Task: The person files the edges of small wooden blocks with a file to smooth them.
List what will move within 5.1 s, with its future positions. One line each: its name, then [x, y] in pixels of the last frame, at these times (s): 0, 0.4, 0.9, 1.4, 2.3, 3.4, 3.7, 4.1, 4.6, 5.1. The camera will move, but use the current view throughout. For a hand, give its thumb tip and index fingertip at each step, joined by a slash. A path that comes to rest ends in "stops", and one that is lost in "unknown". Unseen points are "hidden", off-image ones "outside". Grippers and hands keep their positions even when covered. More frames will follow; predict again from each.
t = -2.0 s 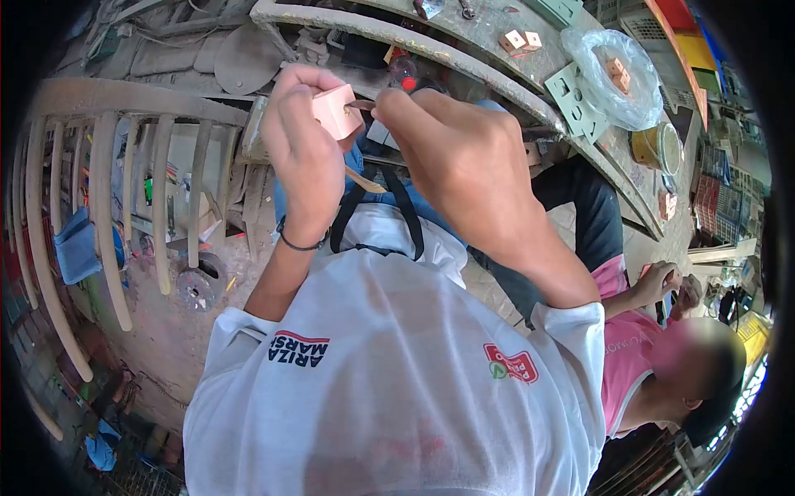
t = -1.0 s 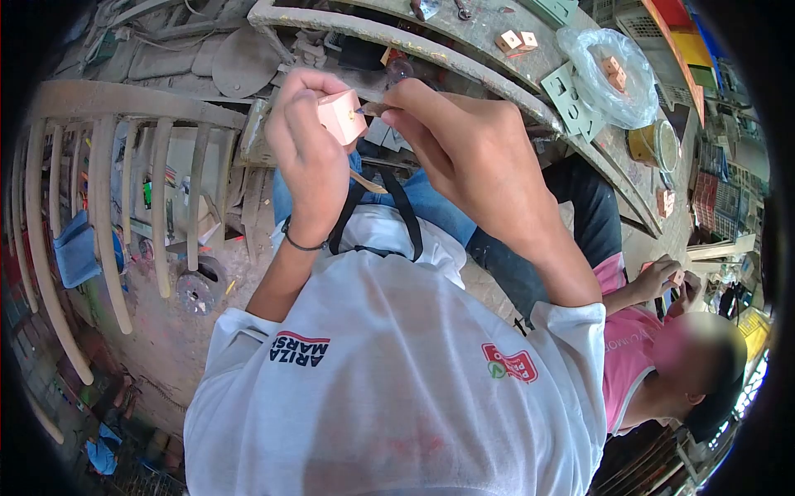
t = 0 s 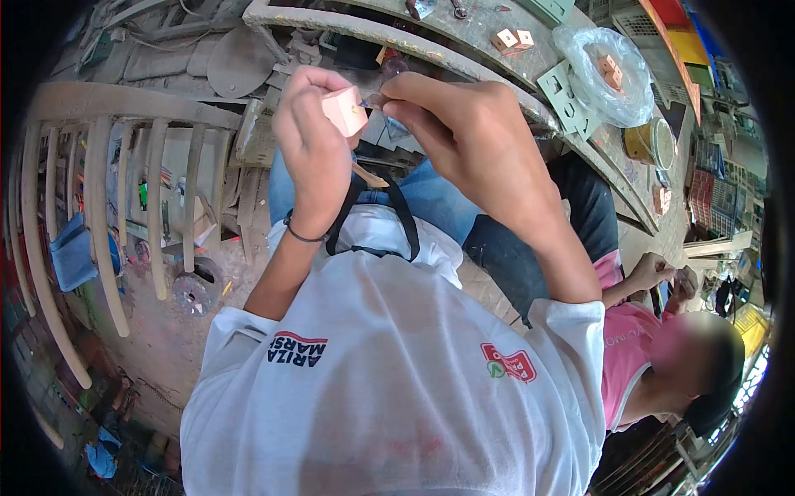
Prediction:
flat pointed metal file: [376, 100] [368, 108] [374, 108] [371, 102] [389, 94] [371, 117] [372, 115] [376, 113] [373, 103] [359, 109]
dark sandpaper piece: [369, 176] [369, 180] [372, 172] [370, 174] [375, 176] [361, 199] [372, 195] [380, 188] [360, 184] [365, 188]
left hand: [317, 86]/[345, 90] [316, 90]/[349, 96] [321, 85]/[349, 91] [318, 82]/[350, 88] [325, 81]/[358, 89] [336, 94]/[366, 111] [337, 91]/[371, 106] [341, 88]/[365, 98] [322, 80]/[357, 93] [318, 85]/[360, 92]
right hand: [399, 118]/[398, 101] [409, 134]/[399, 114] [399, 113]/[390, 106] [404, 121]/[396, 105] [413, 103]/[404, 84] [432, 143]/[398, 128] [418, 151]/[400, 124] [425, 146]/[400, 122] [448, 134]/[398, 108] [431, 131]/[381, 112]

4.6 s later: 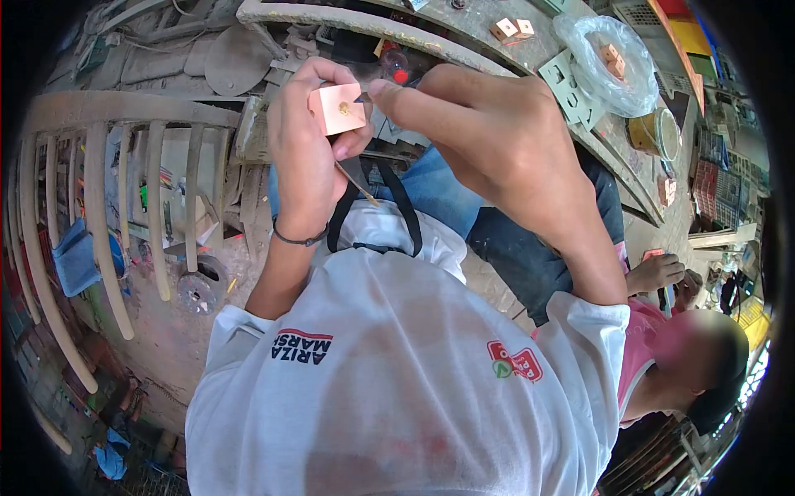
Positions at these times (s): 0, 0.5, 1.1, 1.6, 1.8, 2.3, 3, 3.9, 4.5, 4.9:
small wooden block with holes: [338, 109] [338, 112] [337, 117] [336, 121] [333, 119] [347, 117] [375, 114] [365, 131] [362, 143] [326, 172]
flat pointed metal file: [364, 98] [350, 105] [359, 115] [368, 121] [373, 122] [388, 127] [412, 129] [457, 138] [428, 142] [391, 207]
dark sandpaper piece: [355, 182] [360, 186] [372, 172] [378, 155] [376, 146] hidden hidden [378, 188] [362, 204] [329, 243]
left hand: [312, 76]/[349, 88] [308, 82]/[352, 87] [301, 93]/[333, 86] [299, 100]/[329, 84] [300, 102]/[326, 80] [315, 101]/[339, 70] [355, 122]/[360, 80] [345, 96]/[384, 106] [338, 112]/[378, 110] [294, 181]/[338, 120]
right hand: [444, 128]/[390, 102] [427, 125]/[373, 107] [416, 151]/[385, 129] [413, 151]/[390, 121] [412, 135]/[390, 115] [419, 143]/[408, 129] [434, 152]/[420, 143] [430, 131]/[448, 152] [441, 159]/[432, 147] [411, 220]/[409, 203]

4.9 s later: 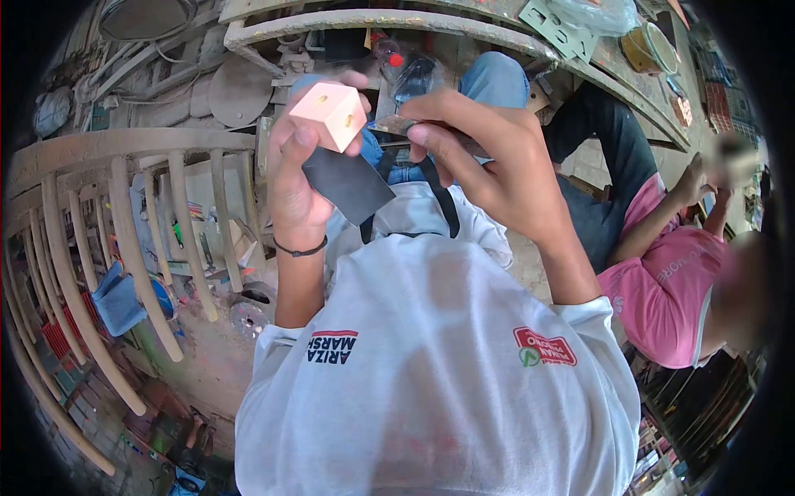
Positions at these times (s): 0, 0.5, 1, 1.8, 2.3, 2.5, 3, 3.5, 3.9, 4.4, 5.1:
small wooden block with holes: [329, 115] [281, 185] [247, 200] [305, 100] [329, 67] [329, 61] [332, 59] [332, 60] [345, 60] [350, 59] [336, 58]
flat pointed metal file: [397, 125] [318, 192] [262, 203] [358, 93] [392, 40] [378, 46] [363, 43] [362, 53] [380, 51] [398, 53] [413, 36]
dark sandpaper piece: [348, 184] [300, 251] [259, 260] [306, 160] [341, 126] [339, 118] [339, 110] [335, 113] [350, 114] stops
left hand: [296, 117]/[332, 76] [250, 214]/[290, 148] [228, 226]/[254, 166] [306, 126]/[301, 73] [312, 93]/[313, 42] [315, 80]/[319, 37] [315, 64]/[339, 45] [324, 59]/[334, 46] [342, 66]/[345, 45] [355, 66]/[344, 43] [336, 79]/[312, 32]
right hand: [421, 135]/[412, 116] [365, 205]/[327, 191] [339, 214]/[263, 207] [390, 103]/[366, 74] [428, 48]/[400, 26] [429, 57]/[394, 33] [438, 60]/[386, 33] [434, 69]/[381, 45] [436, 61]/[395, 39] [424, 53]/[402, 43] [424, 49]/[405, 29]

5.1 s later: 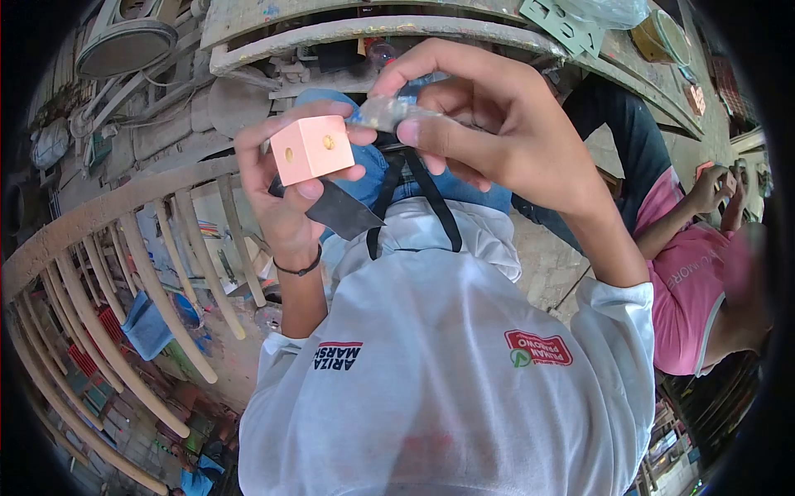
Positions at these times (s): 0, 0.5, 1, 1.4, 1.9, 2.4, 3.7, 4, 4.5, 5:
small wooden block with holes: [312, 149] [318, 140] [329, 145] [332, 141] [326, 145] [323, 144] [329, 147] [322, 150] [327, 149] [334, 137]
flat pointed metal file: [391, 115] [402, 90] [391, 99] [391, 88] [391, 126] [360, 135] [397, 120] [403, 123] [388, 123] [396, 100]
dark sandpaper piece: [342, 211] [345, 210] [355, 212] [355, 210] [345, 210] [338, 208] [345, 207] [290, 187] [337, 218] [312, 184]
left hand: [315, 184]/[281, 112] [292, 169]/[312, 102] [292, 168]/[327, 103] [294, 165]/[333, 106] [304, 169]/[329, 114] [315, 167]/[318, 113] [329, 176]/[301, 108] [334, 175]/[305, 115] [321, 160]/[338, 120] [352, 167]/[346, 106]
right hand: [406, 134]/[382, 104] [382, 141]/[372, 72] [358, 160]/[361, 95] [375, 108]/[357, 73] [424, 124]/[386, 99] [433, 150]/[366, 117] [424, 125]/[404, 105] [438, 121]/[406, 100] [405, 143]/[374, 116] [370, 149]/[365, 80]

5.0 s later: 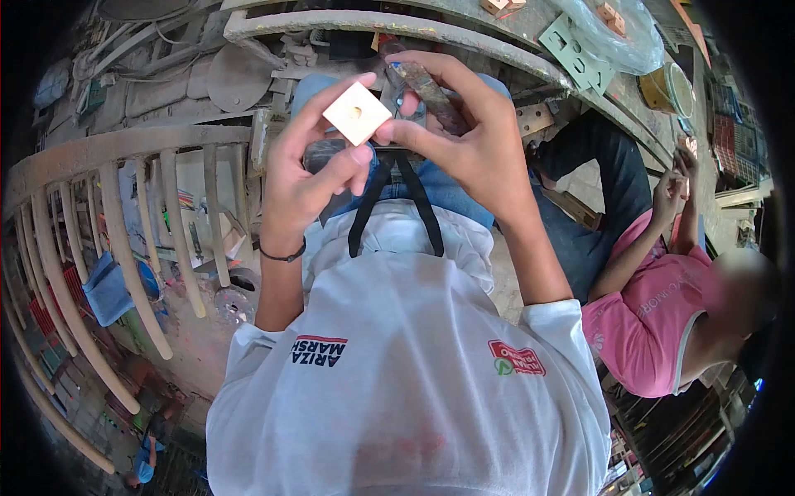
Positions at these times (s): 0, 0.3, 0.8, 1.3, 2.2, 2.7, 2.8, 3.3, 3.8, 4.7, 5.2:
small wooden block with holes: [356, 114] [343, 137] [352, 125] [351, 127] [364, 121] [366, 124] [372, 126] [376, 121] [387, 135] [386, 135] [371, 135]
flat pointed metal file: [425, 92] [397, 111] [393, 111] [383, 113] [407, 107] [400, 115] [411, 117] [419, 106] [424, 128] [427, 127] [425, 120]
dark sandpaper piece: [323, 156] [311, 158] [313, 151] [312, 153] [328, 149] [331, 151] [337, 152] [340, 146] [358, 158] [351, 159] [335, 158]
left hand: [370, 146]/[373, 87] [372, 158]/[345, 105] [377, 148]/[356, 97] [372, 138]/[350, 92] [384, 136]/[366, 91] [384, 138]/[370, 93] [389, 138]/[374, 95] [393, 133]/[378, 87] [395, 147]/[396, 106] [404, 154]/[392, 106] [395, 147]/[374, 101]
right hand: [388, 133]/[399, 66] [410, 128]/[396, 93] [428, 122]/[401, 96] [433, 134]/[400, 107] [429, 115]/[420, 92] [434, 133]/[418, 108] [431, 125]/[414, 103] [442, 114]/[430, 97] [444, 136]/[428, 120] [446, 131]/[430, 114] [448, 131]/[433, 103]

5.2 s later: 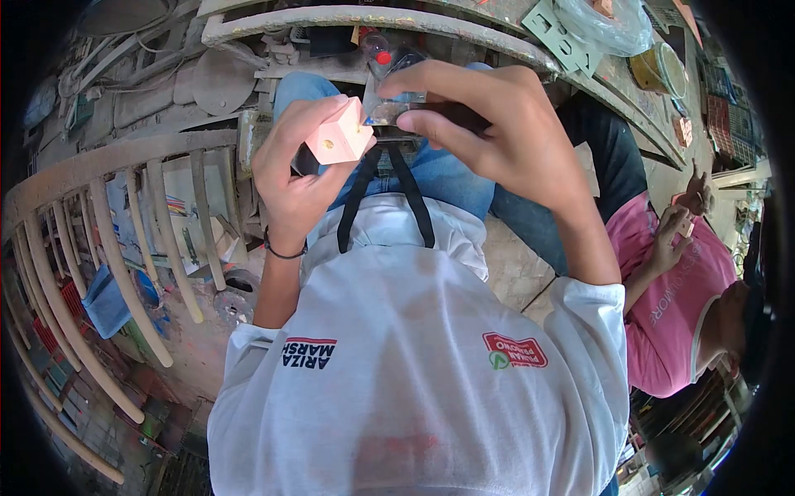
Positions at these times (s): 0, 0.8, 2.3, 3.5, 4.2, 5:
flat pointed metal file: [390, 113] [390, 120] [373, 120] [367, 134] [388, 123] [367, 144]
dark sandpaper piece: [304, 160] [332, 183] [330, 184] [300, 169] [288, 165] [291, 171]
left hand: [367, 142]/[338, 98] [341, 143]/[324, 88] [350, 147]/[311, 102] [359, 163]/[333, 118] [344, 159]/[315, 104] [342, 166]/[315, 106]
right hand: [415, 122]/[396, 94] [417, 137]/[385, 107] [416, 145]/[383, 112] [427, 143]/[379, 123] [419, 124]/[384, 102] [439, 150]/[403, 139]

